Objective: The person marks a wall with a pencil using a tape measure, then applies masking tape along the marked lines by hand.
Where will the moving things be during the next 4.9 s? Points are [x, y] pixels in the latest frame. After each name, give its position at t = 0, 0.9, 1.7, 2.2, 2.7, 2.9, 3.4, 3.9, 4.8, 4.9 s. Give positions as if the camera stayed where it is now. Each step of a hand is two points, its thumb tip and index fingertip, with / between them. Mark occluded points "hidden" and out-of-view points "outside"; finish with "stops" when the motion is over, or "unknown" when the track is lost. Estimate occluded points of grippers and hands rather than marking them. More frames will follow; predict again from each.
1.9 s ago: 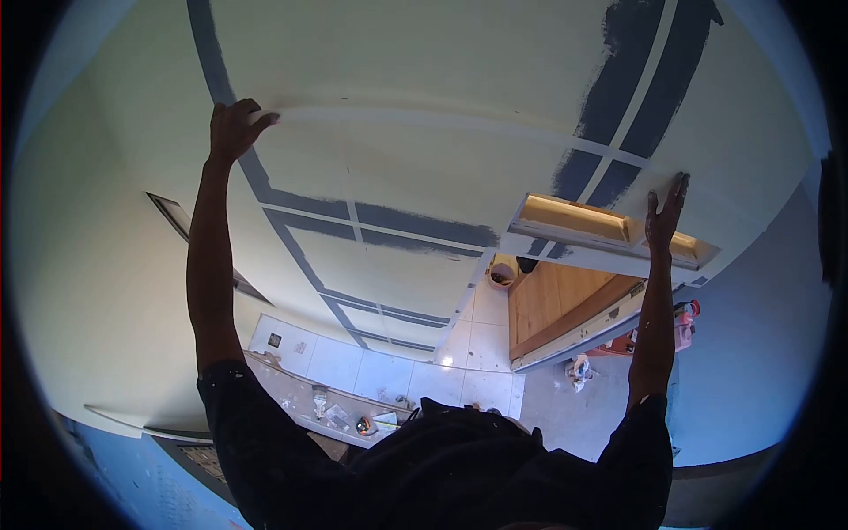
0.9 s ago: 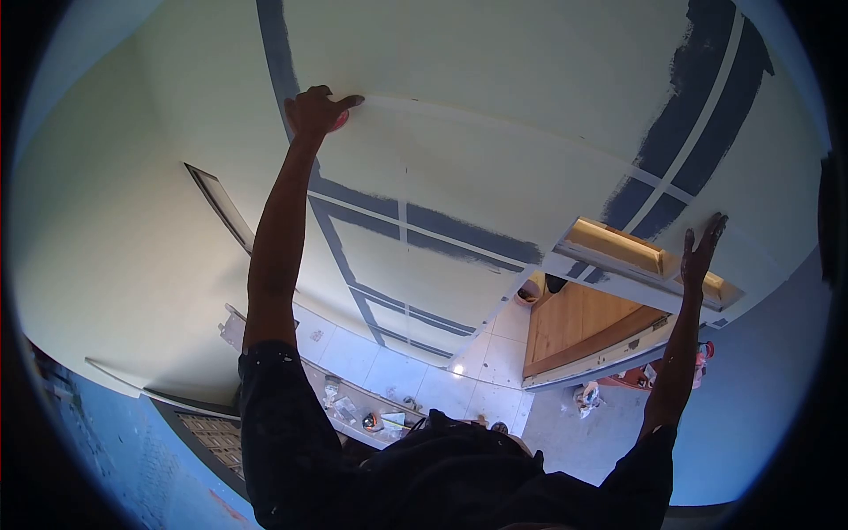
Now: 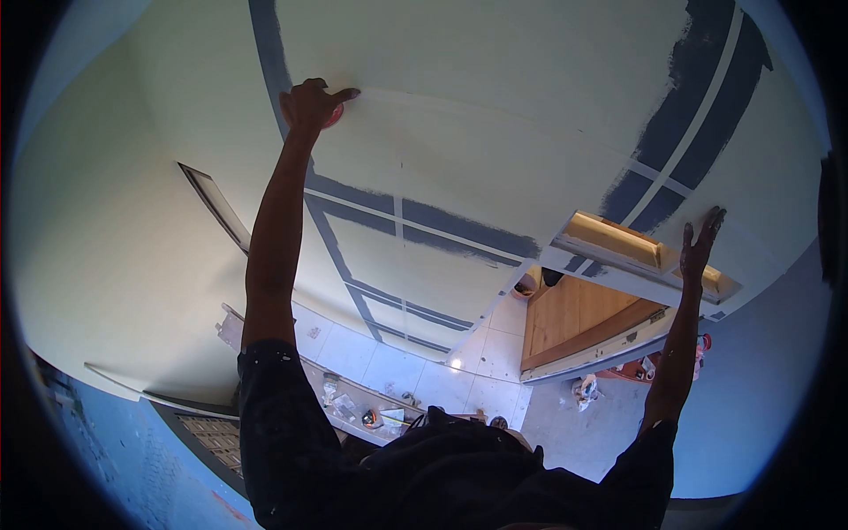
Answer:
masking tape roll with red core: [327, 110] [320, 118] [301, 159] [283, 186] [282, 166] [282, 157] [324, 106] stops
left hand: [359, 95]/[322, 91] [344, 99]/[313, 107] [320, 146]/[291, 153] [278, 173]/[278, 166] [281, 169]/[268, 163] [294, 142]/[269, 148] [349, 88]/[314, 93] [355, 80]/[319, 78] stops

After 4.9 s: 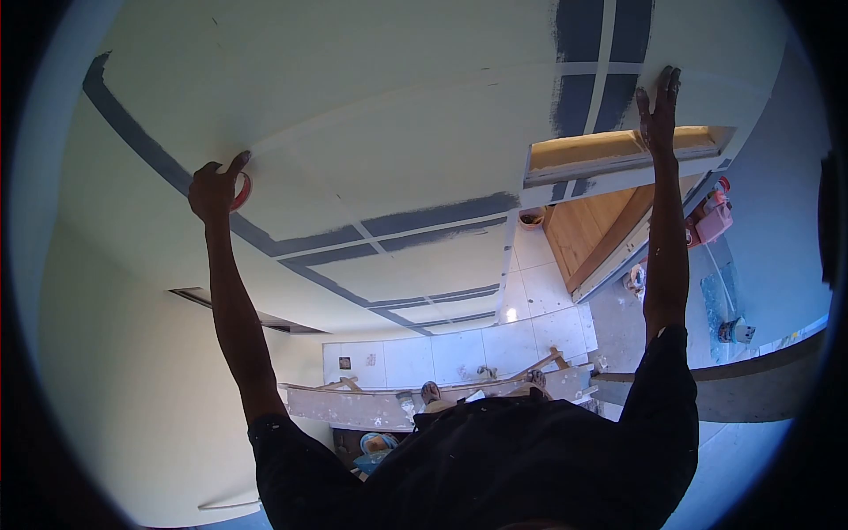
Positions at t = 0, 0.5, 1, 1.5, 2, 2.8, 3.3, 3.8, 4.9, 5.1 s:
masking tape roll with red core: [237, 189] [238, 188] [238, 189] [211, 226] [175, 219] [180, 216] stops
left hand: [247, 156]/[219, 171] [246, 155]/[219, 171] [246, 157]/[221, 172] [192, 232]/[202, 225] [172, 216]/[172, 211] [183, 199]/[178, 204] [185, 193]/[179, 202] stops

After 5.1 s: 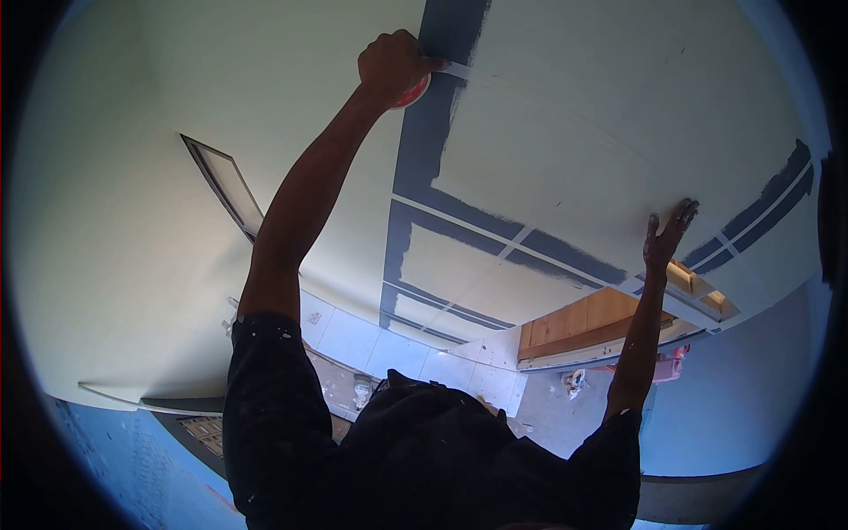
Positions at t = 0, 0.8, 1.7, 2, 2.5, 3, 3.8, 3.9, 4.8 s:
masking tape roll with red core: [409, 85] [414, 83] [409, 87] [412, 90] [419, 88] [287, 176] [294, 399] [294, 400] [404, 328]
left hand: [448, 70]/[412, 66] [446, 68]/[415, 69] [435, 64]/[428, 54] [440, 63]/[430, 56] [438, 68]/[442, 64] [283, 160]/[281, 158] [284, 380]/[279, 384] [283, 385]/[278, 389] [412, 308]/[405, 308]

